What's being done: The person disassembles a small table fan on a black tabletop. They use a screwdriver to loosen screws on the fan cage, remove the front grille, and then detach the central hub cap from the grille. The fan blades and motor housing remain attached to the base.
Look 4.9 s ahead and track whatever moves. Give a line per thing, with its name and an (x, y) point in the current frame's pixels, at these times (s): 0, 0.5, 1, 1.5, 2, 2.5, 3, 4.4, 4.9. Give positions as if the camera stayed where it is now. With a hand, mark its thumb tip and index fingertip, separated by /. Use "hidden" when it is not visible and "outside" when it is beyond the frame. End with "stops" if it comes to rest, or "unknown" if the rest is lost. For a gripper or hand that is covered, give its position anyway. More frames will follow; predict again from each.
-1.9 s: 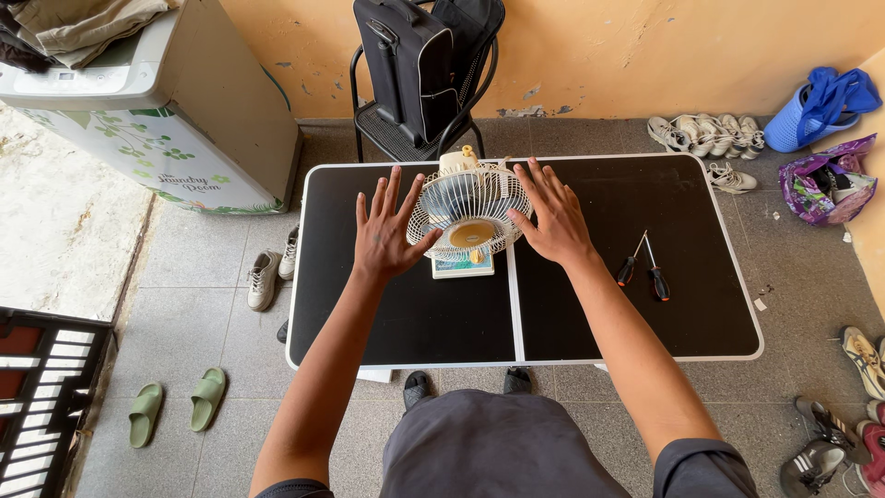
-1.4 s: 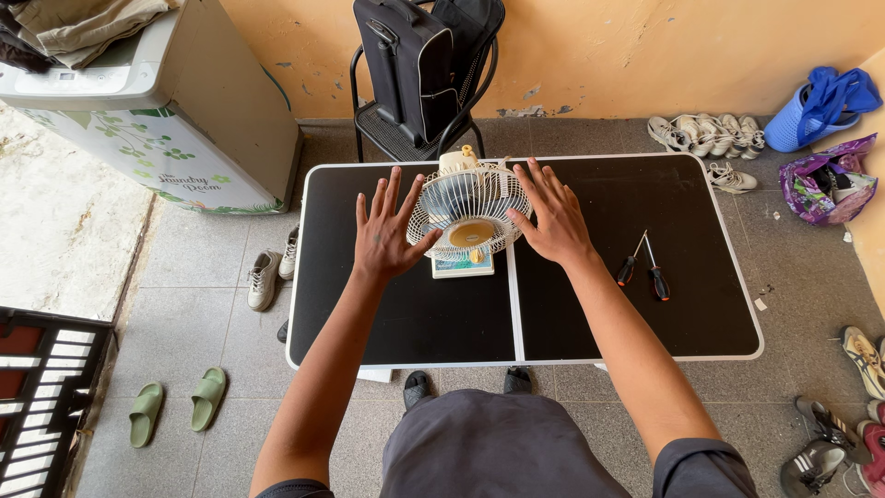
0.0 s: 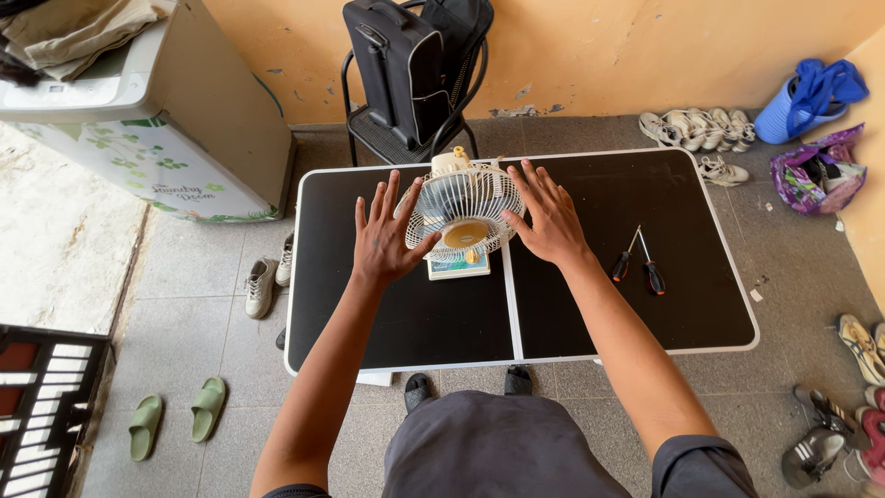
small white table fan: (460, 217) (460, 217) (460, 217) (460, 217) (460, 217) (460, 217) (460, 217) (460, 217) (444, 208)
long black and orange screwdriver: (649, 264) (649, 264) (649, 264) (649, 264) (646, 265) (603, 215) (517, 166) (534, 145) (526, 189)
left hand: (440, 237)/(418, 181) (533, 245)/(533, 182) (597, 300)/(607, 252) (603, 331)/(597, 291) (594, 334)/(583, 302) (580, 276)/(568, 259) (504, 201)/(507, 174) (390, 177)/(373, 156) (419, 223)/(383, 198)
right hand: (503, 213)/(512, 169) (557, 230)/(580, 189) (603, 282)/(629, 258) (640, 288)/(653, 272) (643, 286)/(654, 273) (597, 238)/(607, 221) (512, 195)/(523, 165) (510, 159)/(520, 165) (507, 192)/(514, 200)

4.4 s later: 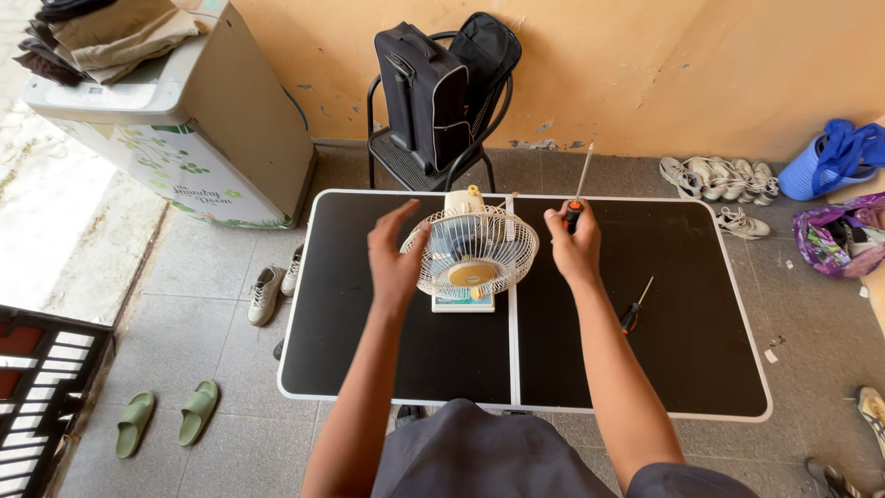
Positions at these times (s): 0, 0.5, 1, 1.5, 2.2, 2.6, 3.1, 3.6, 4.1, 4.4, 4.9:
small white table fan: (470, 252) (478, 249) (478, 270) (481, 289) (478, 298) (459, 294) (426, 309) stops
long black and orange screwdriver: (577, 201) (562, 236) (568, 258) (577, 286) (540, 308) (523, 318) (540, 306) (542, 312) (533, 315) (502, 322) (482, 328)
left hand: (432, 225)/(416, 201) (453, 265)/(417, 232) (452, 282)/(419, 250) (456, 312)/(419, 272) (498, 324)/(508, 265) (464, 327)/(460, 269) (391, 333)/(360, 285) (382, 332)/(356, 290) (383, 339)/(353, 302) stops
right hand: (551, 212)/(560, 217) (542, 236)/(547, 244) (544, 266)/(554, 276) (568, 287)/(562, 296) (503, 326)/(504, 326) (493, 331)/(501, 330) (511, 330)/(533, 322) (510, 336)/(535, 333) (505, 333)/(535, 325) (509, 333)/(508, 326) (476, 340)/(476, 331)

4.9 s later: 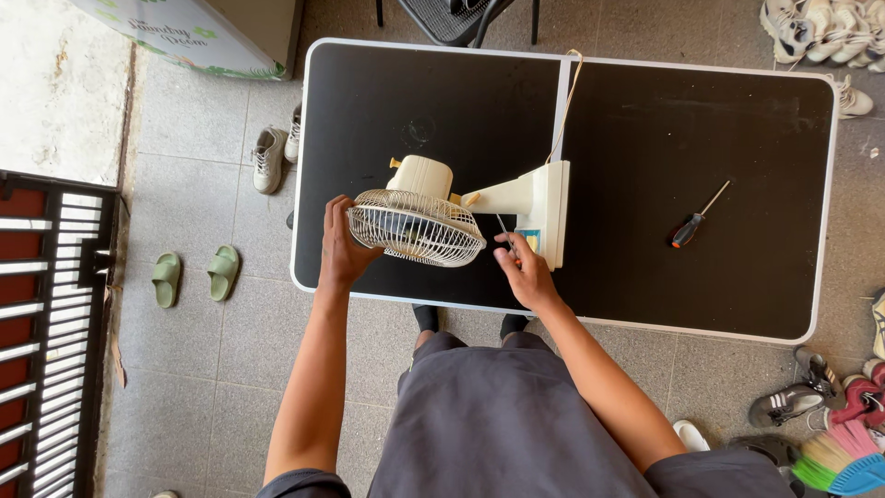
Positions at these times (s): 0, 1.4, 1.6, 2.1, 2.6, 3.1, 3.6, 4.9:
small white table fan: (440, 219) (458, 217) (464, 216) (467, 215) (472, 208) (470, 212) (471, 216) (469, 221)
long black and orange screwdriver: (507, 239) (494, 211) (495, 210) (503, 197) (511, 230) (503, 239) stops
left hand: (387, 244)/(355, 201) (399, 241)/(390, 188) (433, 225)/(432, 177) (475, 211)/(475, 207) (474, 212)/(474, 209) (474, 213)/(474, 211) (474, 217)/(473, 214) (470, 217)/(481, 211)
right hand: (499, 253)/(498, 241) (481, 215)/(487, 215) (482, 214)/(487, 213) (487, 208)/(492, 194) (517, 229)/(508, 234) (505, 237)/(500, 239) stops

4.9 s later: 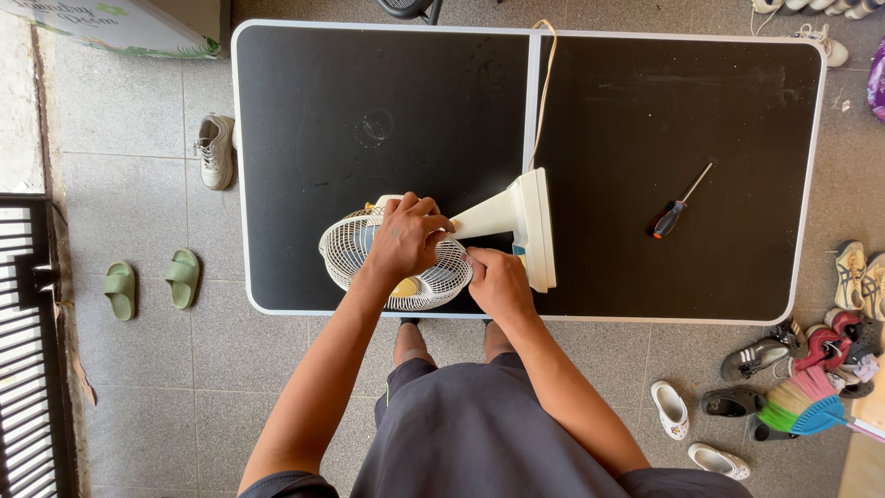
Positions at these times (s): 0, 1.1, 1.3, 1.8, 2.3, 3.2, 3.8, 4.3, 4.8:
small white table fan: (436, 249) (436, 252) (429, 248) (425, 252) (423, 256) (425, 257) (491, 280) (503, 321) (518, 340)
long black and orange screwdriver: (470, 257) (476, 234) (525, 228) hidden hidden (516, 269) (570, 279) (629, 279) (594, 323)
left hand: (438, 237)/(449, 230) (433, 233)/(443, 228) (426, 233)/(418, 211) (376, 301)/(334, 231) (378, 296)/(340, 245) (423, 336)/(369, 259) (486, 359)/(513, 305) (463, 342)/(521, 308) (538, 383)/(518, 303)
right hand: (471, 258)/(467, 252) (455, 242)/(459, 229) (506, 233)/(520, 212) (514, 256)/(556, 210) (526, 255)/(552, 222) (488, 261)/(499, 240) (573, 254)/(564, 253) (614, 276)/(598, 254) (602, 345)/(583, 302)

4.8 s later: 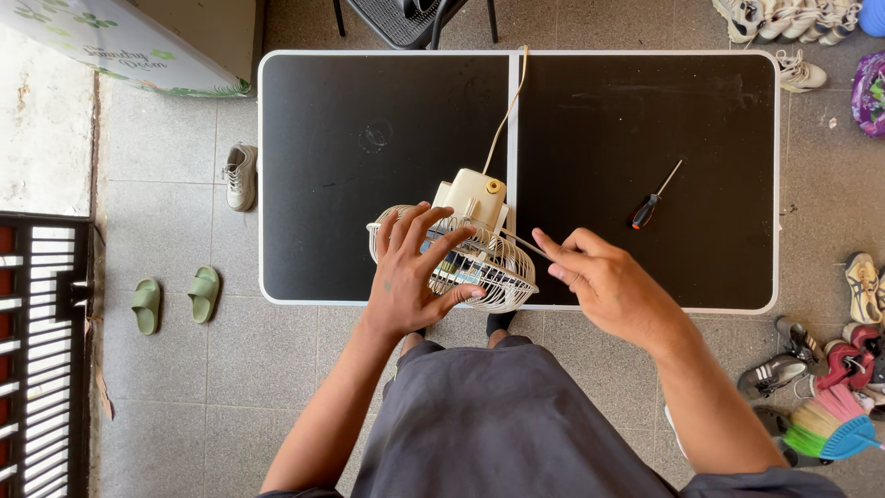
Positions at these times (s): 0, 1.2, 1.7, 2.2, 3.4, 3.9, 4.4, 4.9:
small white table fan: (465, 242) (459, 235) (462, 236) (462, 237) (440, 247) (440, 260) (438, 265) (440, 246)
long black and orange screwdriver: (542, 252) (527, 279) (521, 278) (521, 278) (536, 155) (411, 149) (408, 142) (518, 230)
left hand: (489, 294)/(472, 228) (481, 266)/(475, 249) (481, 265)/(475, 252) (480, 266)/(473, 251) (474, 270)/(463, 242) (477, 272)/(459, 247) (479, 274)/(460, 250) (473, 270)/(462, 242)
right hand: (551, 272)/(532, 233) (532, 281)/(522, 271) (523, 279)/(515, 269) (523, 278)/(513, 273) (504, 221)/(515, 224) (442, 214)/(464, 216) (447, 228)/(454, 231) (525, 231)/(528, 232)

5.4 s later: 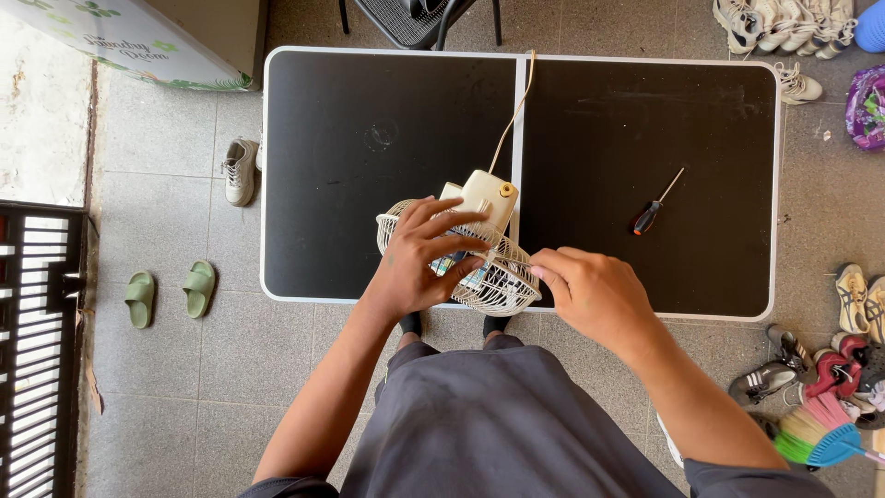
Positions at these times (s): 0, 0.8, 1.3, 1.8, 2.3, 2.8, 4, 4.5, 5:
small white table fan: (470, 242) (471, 246) (471, 246) (471, 248) (472, 249) (471, 250) (459, 262) (461, 252) (459, 242)
long black and orange screwdriver: (528, 266) (532, 275) (534, 273) (543, 266) (551, 260) (540, 266) (530, 265) (583, 258) (557, 313)
left hand: (484, 265)/(484, 248) (484, 265)/(485, 252) (486, 266)/(485, 253) (487, 262)/(486, 251) (486, 264)/(487, 253) (485, 265)/(486, 252) (473, 259)/(485, 236) (377, 197)/(394, 182) (376, 248)/(391, 195)
right hand: (535, 268)/(532, 265) (535, 274)/(538, 279) (537, 272)/(533, 274) (548, 268)/(548, 271) (572, 271)/(549, 257) (553, 271)/(539, 262) (503, 273)/(508, 259) (539, 269)/(553, 242) (560, 279)/(541, 271)

